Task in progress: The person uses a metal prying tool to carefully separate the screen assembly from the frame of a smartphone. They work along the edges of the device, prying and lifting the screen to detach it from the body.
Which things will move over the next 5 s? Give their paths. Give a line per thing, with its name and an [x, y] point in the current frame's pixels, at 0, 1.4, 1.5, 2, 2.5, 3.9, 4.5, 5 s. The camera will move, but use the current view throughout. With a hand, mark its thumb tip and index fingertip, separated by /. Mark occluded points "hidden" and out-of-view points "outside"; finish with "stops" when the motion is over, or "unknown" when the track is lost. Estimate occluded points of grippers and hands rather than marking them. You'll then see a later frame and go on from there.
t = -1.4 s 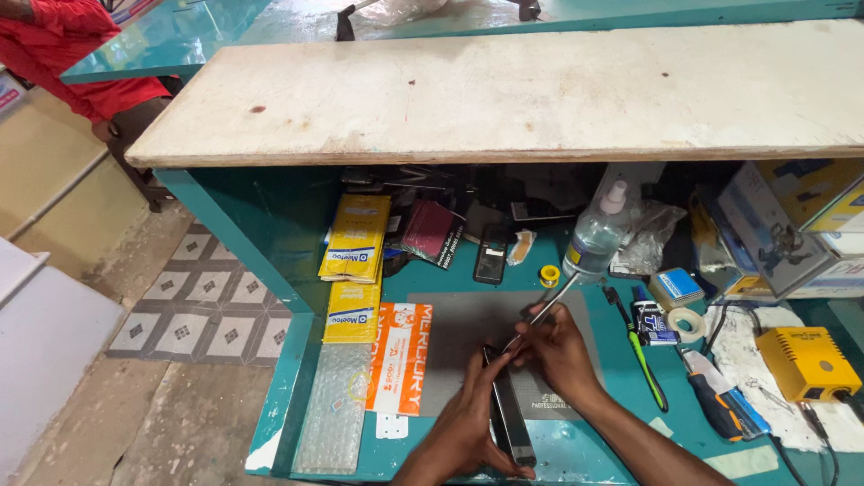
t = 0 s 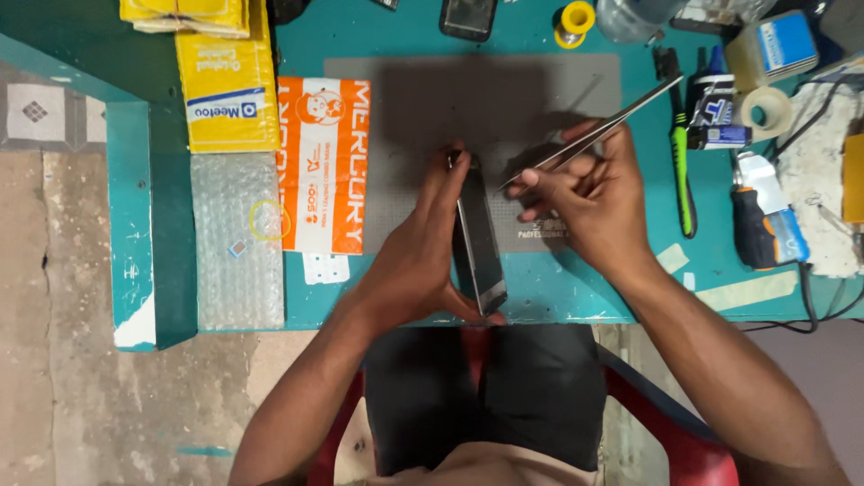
smartphone body: [477, 235] [485, 243] [485, 243] [486, 248] [485, 241] [483, 234] [478, 219] [479, 214]
metal tweezers: [594, 132] [559, 128] [556, 129] [552, 124] [543, 128] [547, 162] [536, 150] [543, 166]
left hand: [498, 331]/[458, 154] [506, 344]/[465, 160] [506, 346]/[466, 161] [504, 343]/[467, 161] [503, 336]/[464, 156] [490, 327]/[456, 147] [489, 312]/[458, 130] [487, 314]/[459, 128]
right hand: [535, 173]/[568, 138] [510, 178]/[539, 138] [507, 178]/[536, 137] [503, 182]/[533, 138] [500, 194]/[524, 148] [504, 228]/[530, 184] [495, 213]/[520, 171] [503, 230]/[528, 189]

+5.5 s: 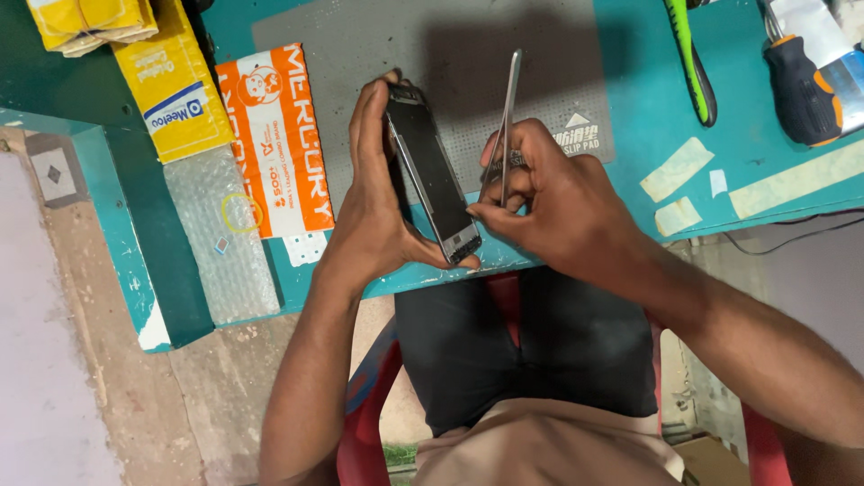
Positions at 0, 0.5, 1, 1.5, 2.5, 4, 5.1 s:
smartphone body: [431, 173] [434, 173] [432, 175] [429, 174] [425, 169] [390, 285] [359, 287]
metal tweezers: [504, 132] [501, 146] [504, 144] [518, 146] [532, 154] [499, 132] [499, 132]
green and black toothbrush: [684, 34] [684, 34] [684, 34] [684, 34] [684, 34] [669, 5] [606, 193]
left hand: [476, 273]/[377, 90] [480, 271]/[379, 89] [479, 273]/[375, 92] [478, 269]/[371, 98] [475, 269]/[361, 101] [376, 208]/[411, 166] [330, 403]/[357, 182]
right hand: [479, 212]/[496, 160] [485, 226]/[497, 173] [487, 229]/[501, 176] [485, 232]/[503, 179] [477, 238]/[501, 188] [627, 58]/[669, 47] [565, 240]/[513, 210]

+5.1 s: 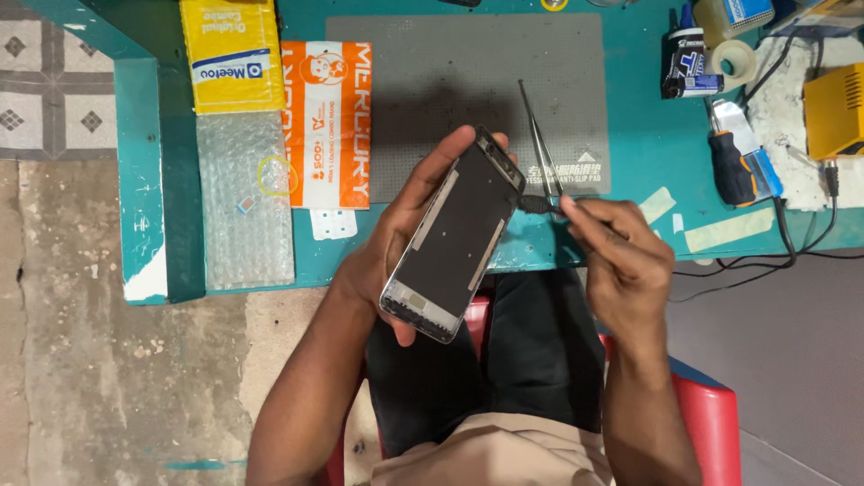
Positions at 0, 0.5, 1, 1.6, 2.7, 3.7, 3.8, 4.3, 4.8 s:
smartphone body: [454, 235] [459, 235] [465, 245] [454, 244] [432, 242] [452, 237] [452, 241] [451, 242] [443, 246]
green and black toothbrush: [594, 219] [594, 235] [593, 207] [571, 224] [537, 285] [506, 261] [502, 255] [536, 249] [539, 261]
left hand: [400, 352]/[465, 144] [409, 353]/[468, 142] [405, 347]/[489, 154] [394, 341]/[484, 156] [395, 348]/[430, 122] [442, 344]/[427, 139] [444, 342]/[431, 142] [452, 335]/[428, 144] [440, 342]/[413, 145]
right hand: [592, 235]/[571, 198] [587, 248]/[573, 220] [576, 220]/[556, 216] [541, 236]/[529, 241] [518, 304]/[505, 300] [473, 297]/[467, 277] [479, 297]/[465, 277] [502, 258]/[511, 268] [507, 296]/[495, 282]

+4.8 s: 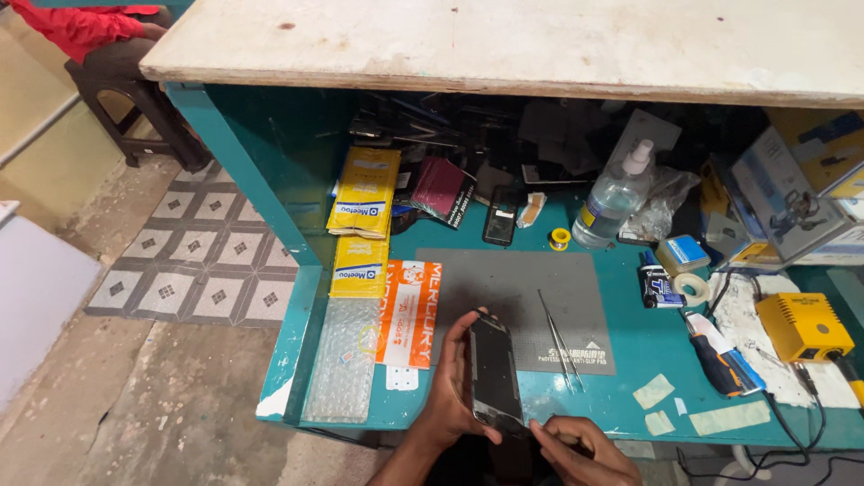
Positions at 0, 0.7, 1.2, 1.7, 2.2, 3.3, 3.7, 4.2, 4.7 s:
smartphone body: [495, 375] [489, 366] [493, 373] [495, 369] [508, 371] [518, 389] [516, 374] stops
metal tweezers: [558, 340] [558, 340] [558, 340] [556, 321] [547, 313] [588, 340] [573, 329] [553, 321] [545, 325]
green and black toothbrush: [567, 441] [627, 421] [640, 348] stops
left hand: [498, 443]/[472, 313] [494, 430]/[465, 310] [500, 434]/[467, 317] [501, 432]/[469, 317] [526, 437]/[484, 323] [525, 461]/[519, 355] [527, 448]/[517, 338] stops
right hand: [542, 450]/[531, 429] [628, 438]/[602, 404] [589, 370]/[597, 337] [534, 360]/[540, 326] [548, 339]/[545, 319] [559, 351]/[571, 325] [536, 346]/[559, 326] [525, 327]/[550, 307] [522, 328]/[548, 310]

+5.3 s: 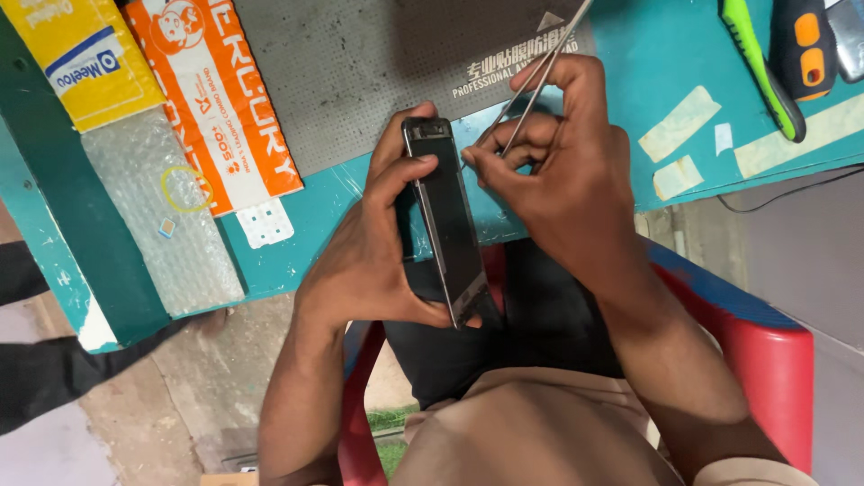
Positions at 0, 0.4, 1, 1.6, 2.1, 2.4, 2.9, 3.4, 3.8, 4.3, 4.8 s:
smartphone body: [445, 220] [448, 224] [448, 225] [459, 224] [464, 222] [462, 223] [457, 221] [452, 217] [451, 213] [450, 215] [433, 184]
metal tweezers: [532, 81] [520, 65] [529, 65] [528, 65] [533, 74] [539, 72] [533, 72] [538, 100] [544, 160] [540, 181] [559, 155]
left hand: [472, 323]/[431, 155] [473, 327]/[432, 160] [472, 329]/[433, 157] [486, 320]/[455, 148] [489, 318]/[462, 147] [485, 320]/[464, 146] [481, 320]/[459, 147] [476, 318]/[449, 143] [473, 314]/[448, 143] [473, 314]/[444, 146] [475, 293]/[410, 115]
right hand: [473, 149]/[524, 83] [466, 122]/[523, 54] [469, 133]/[527, 65] [466, 124]/[534, 59] [473, 137]/[536, 77] [474, 130]/[544, 71] [471, 130]/[539, 73] [476, 173]/[533, 114] [480, 225]/[531, 174] [484, 244]/[530, 194] [490, 230]/[546, 173]

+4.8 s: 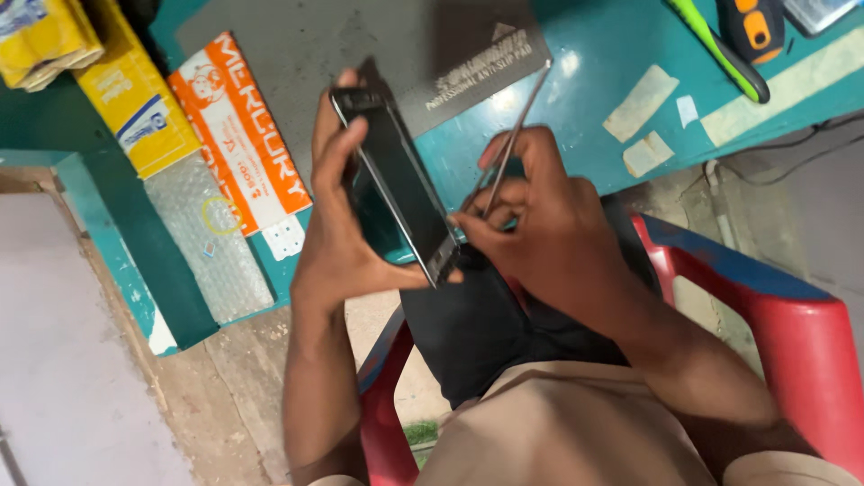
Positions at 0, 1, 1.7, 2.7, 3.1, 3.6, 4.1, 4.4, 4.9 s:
smartphone body: [396, 184] [371, 132] [399, 223] [361, 169] [367, 149] [375, 161] [377, 162] [377, 162] [367, 149]
metal tweezers: [506, 143] [471, 89] [545, 108] [581, 117] outside outside [449, 10] [457, 11] [474, 17]
gray anti-slip mat: [367, 59] [367, 59] [379, 119] [408, 131] stops
orange and white Mercury packet: [238, 135] [238, 135] [240, 182] [253, 190] stops
left hand: [460, 278]/[355, 129] [442, 227]/[325, 70] [436, 322]/[357, 149] [425, 267]/[306, 91] [425, 239]/[317, 64] [426, 250]/[329, 69] [427, 253]/[334, 74] [426, 247]/[328, 72] [424, 244]/[309, 61]
right hand: [461, 219]/[497, 160] [434, 170]/[465, 113] [471, 161]/[511, 118] [491, 168]/[531, 130] [418, 59]/[425, 19] [408, 59]/[417, 26] [399, 72]/[411, 36] [407, 64]/[415, 44] [401, 73]/[431, 56]

